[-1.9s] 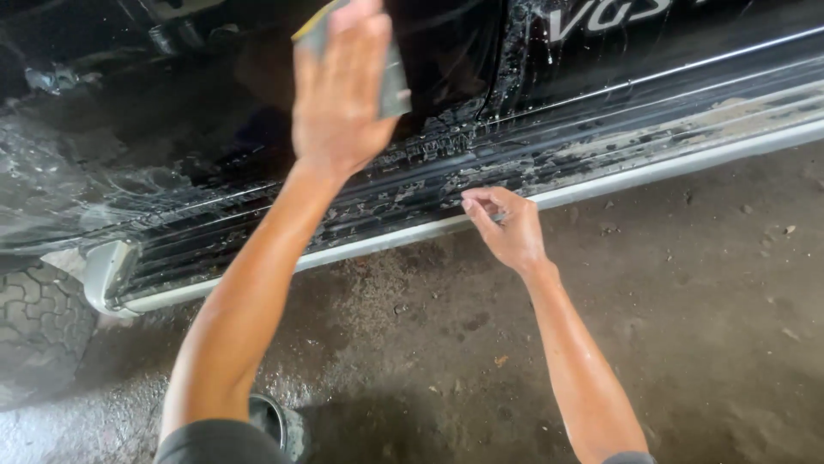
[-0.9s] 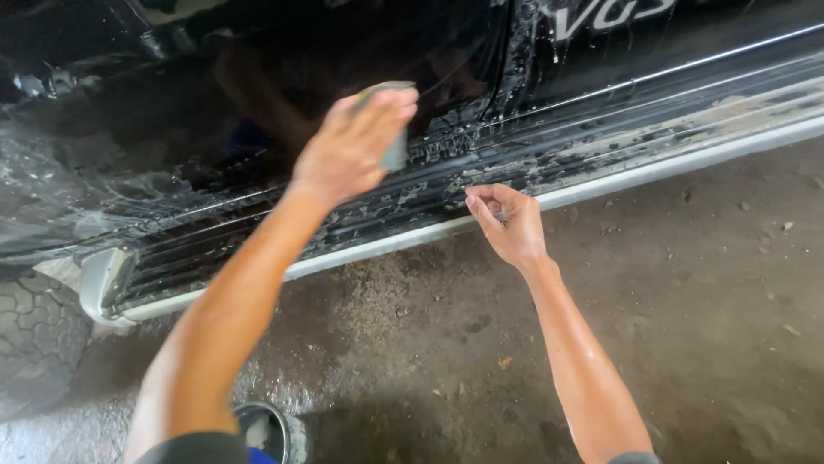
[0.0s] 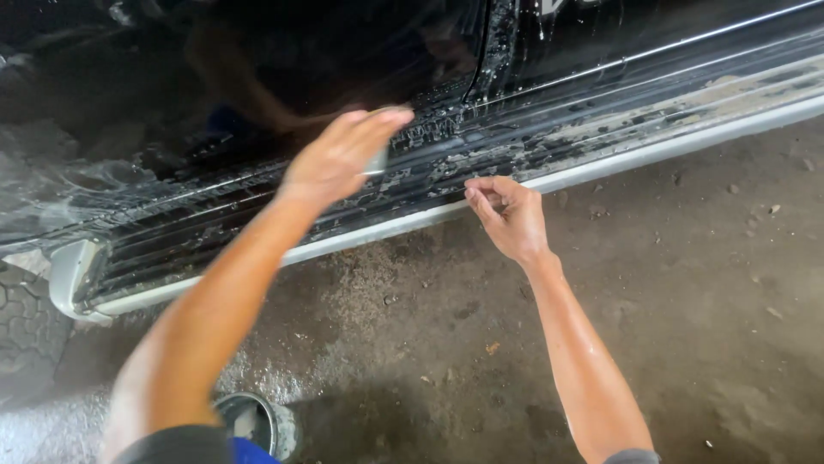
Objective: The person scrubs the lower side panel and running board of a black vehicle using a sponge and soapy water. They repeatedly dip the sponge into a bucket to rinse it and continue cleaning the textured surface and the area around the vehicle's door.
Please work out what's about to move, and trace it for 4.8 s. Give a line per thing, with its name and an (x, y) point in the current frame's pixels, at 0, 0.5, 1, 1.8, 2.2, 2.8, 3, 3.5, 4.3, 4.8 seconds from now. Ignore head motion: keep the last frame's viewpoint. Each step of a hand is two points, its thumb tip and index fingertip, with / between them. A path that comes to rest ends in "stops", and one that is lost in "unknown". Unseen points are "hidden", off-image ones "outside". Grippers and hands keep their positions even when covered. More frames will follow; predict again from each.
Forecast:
gray sponge pad with yellow edge: (379, 148) (427, 137) (456, 132) (450, 102) (452, 97) (371, 203) (504, 97) hidden hidden outside
left hand: (362, 154)/(402, 112) (402, 140)/(446, 103) (427, 140)/(470, 98) (418, 116)/(469, 73) (420, 112)/(477, 64) (369, 215)/(372, 179) (207, 137)/(156, 74) (143, 104)/(113, 39) (137, 106)/(96, 45) (141, 114)/(101, 49)
right hand: (471, 189)/(468, 182) (454, 194)/(453, 186) (446, 196)/(444, 188) (435, 192)/(433, 182) (433, 192)/(433, 182) (392, 212)/(411, 205) (492, 122)/(514, 90) (425, 77)/(472, 69) (441, 70)/(487, 69) (438, 30)/outside

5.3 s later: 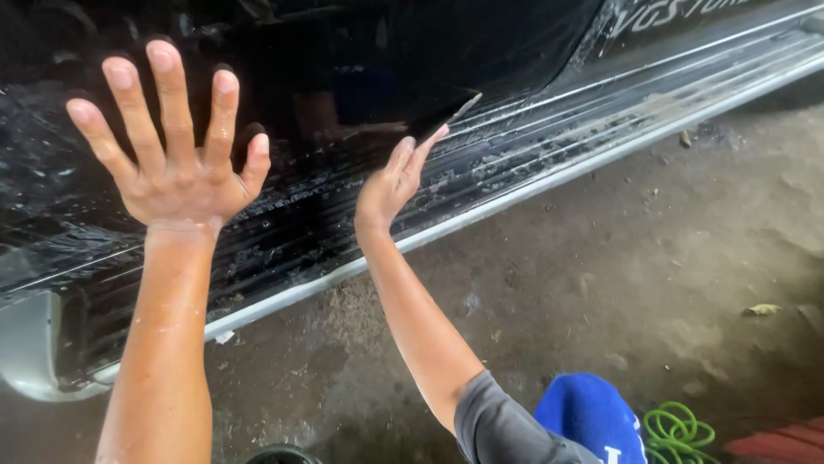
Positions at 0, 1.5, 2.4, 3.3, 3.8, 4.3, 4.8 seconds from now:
gray sponge pad with yellow edge: (457, 113) (501, 90) (464, 92) (514, 110) (534, 102) (507, 112) (509, 89)
right hand: (425, 134)/(461, 121) (449, 124)/(489, 106) (427, 133)/(466, 104) (480, 128)/(493, 125) (500, 116)/(510, 116) (464, 138)/(481, 130) (463, 121)/(496, 102)

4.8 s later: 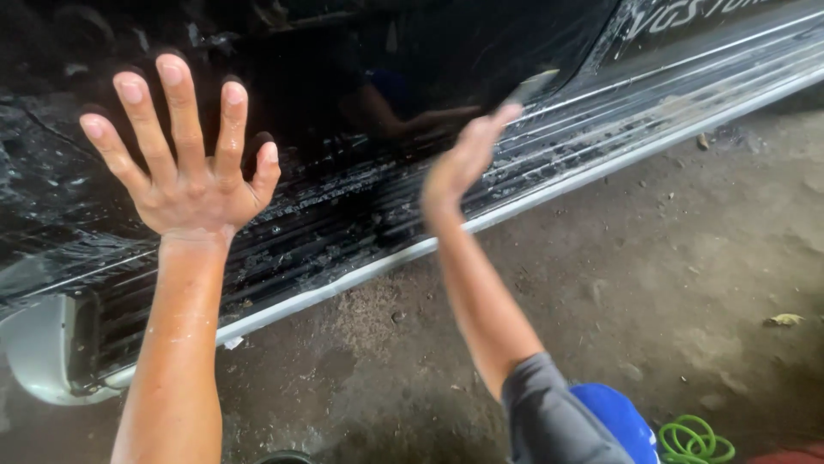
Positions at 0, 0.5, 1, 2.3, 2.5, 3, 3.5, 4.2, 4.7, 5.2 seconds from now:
gray sponge pad with yellow edge: (528, 90) (591, 64) (554, 45) (519, 13) (319, 80) (444, 14) (695, 90) (639, 103) (319, 422) (245, 380)
left hand: (262, 147)/(235, 87) (259, 146)/(232, 88) (265, 145)/(234, 89) (250, 160)/(228, 96) (255, 157)/(229, 93) (225, 164)/(190, 97) (578, 37)/outside (363, 221)/(380, 168) (194, 325)/(170, 317) (129, 340)/(109, 338)
right hand: (480, 123)/(515, 104) (525, 103)/(562, 80) (516, 85)/(551, 46) (489, 57)/(533, 16) (361, 114)/(367, 58) (454, 63)/(465, 7) (679, 116)/(653, 131) (624, 128)/(612, 125) (342, 413)/(328, 412) (360, 431)/(351, 424)

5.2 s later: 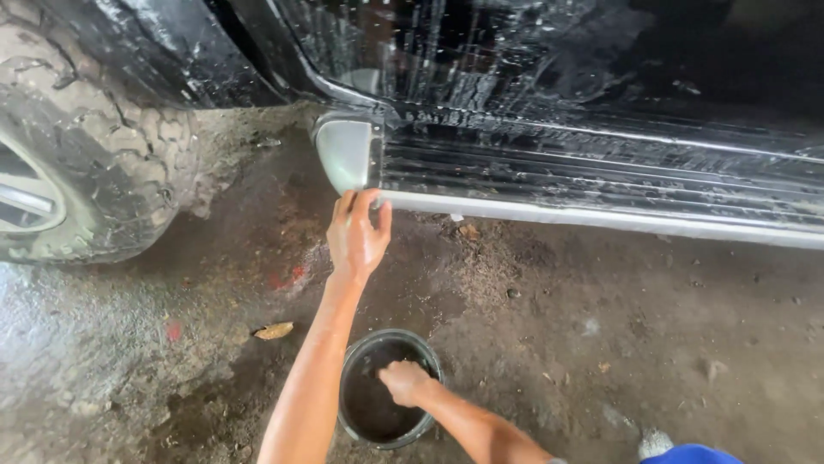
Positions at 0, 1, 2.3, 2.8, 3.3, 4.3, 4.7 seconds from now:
gray sponge pad with yellow edge: (415, 273) (418, 62) (576, 183) (527, 160) (612, 139) (377, 438) (361, 404)
left hand: (383, 203)/(375, 195) (386, 237)/(378, 211) (394, 249)/(378, 217) (395, 250)/(376, 219) (397, 247)/(377, 217) (372, 376)/(355, 351) (370, 372)/(358, 366)
right hand: (392, 388)/(385, 380) (393, 100)/(384, 39) (563, 186)/(543, 170) (513, 167)/(498, 137) (572, 160)/(592, 130) (378, 438)/(353, 420) (373, 379)/(369, 372)

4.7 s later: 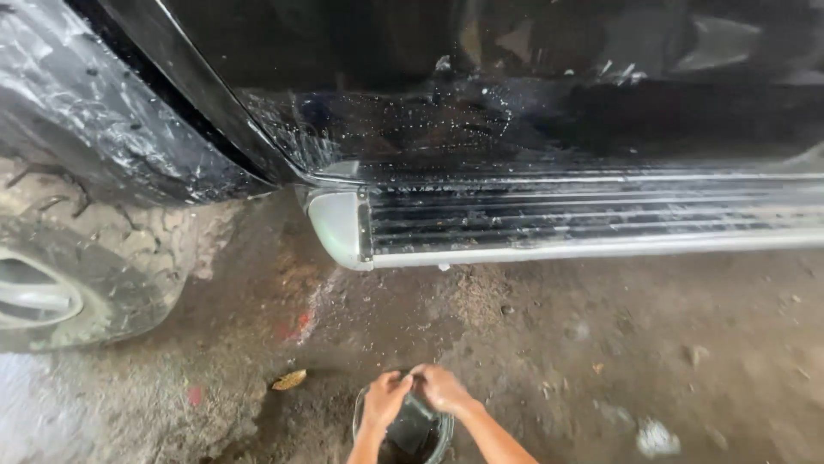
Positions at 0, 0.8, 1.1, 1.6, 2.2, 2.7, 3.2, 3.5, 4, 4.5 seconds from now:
gray sponge pad with yellow edge: (411, 406) (377, 294) (568, 96) (616, 99) (595, 88) (569, 106) (580, 117) (557, 102) (596, 119) (621, 125)
left hand: (413, 378)/(402, 372) (375, 299)/(354, 277) (557, 126)/(589, 86) (589, 122)/(648, 80) (559, 103)/(632, 77) (523, 128)/(600, 90) (540, 141)/(612, 106) (515, 127)/(574, 88) (557, 136)/(612, 105) (584, 135)/(636, 114)
right hand: (416, 384)/(412, 377) (427, 341)/(424, 341) (629, 152)/(629, 147) outside outside outside (714, 4)/outside outside (717, 22)/outside (739, 12)/outside

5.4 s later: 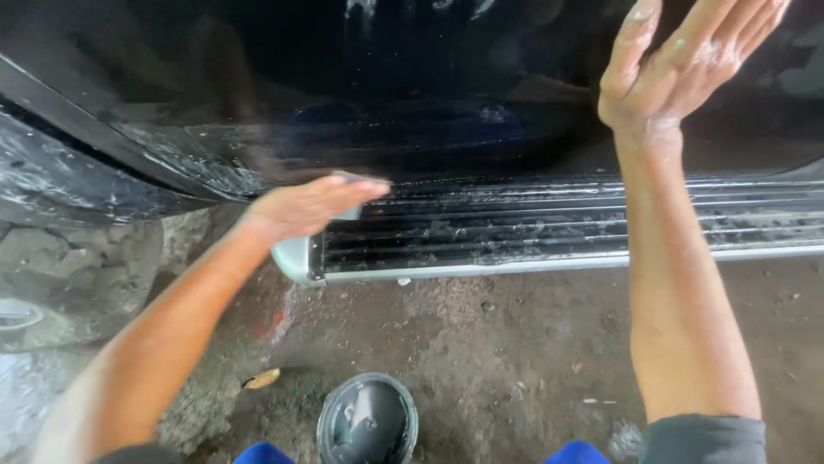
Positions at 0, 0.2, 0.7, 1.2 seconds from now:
gray sponge pad with yellow edge: (353, 193) (537, 192) (480, 212) (439, 216)
left hand: (364, 194)/(407, 190) (485, 167)/(534, 173) (464, 208)/(502, 190) (426, 203)/(465, 192)

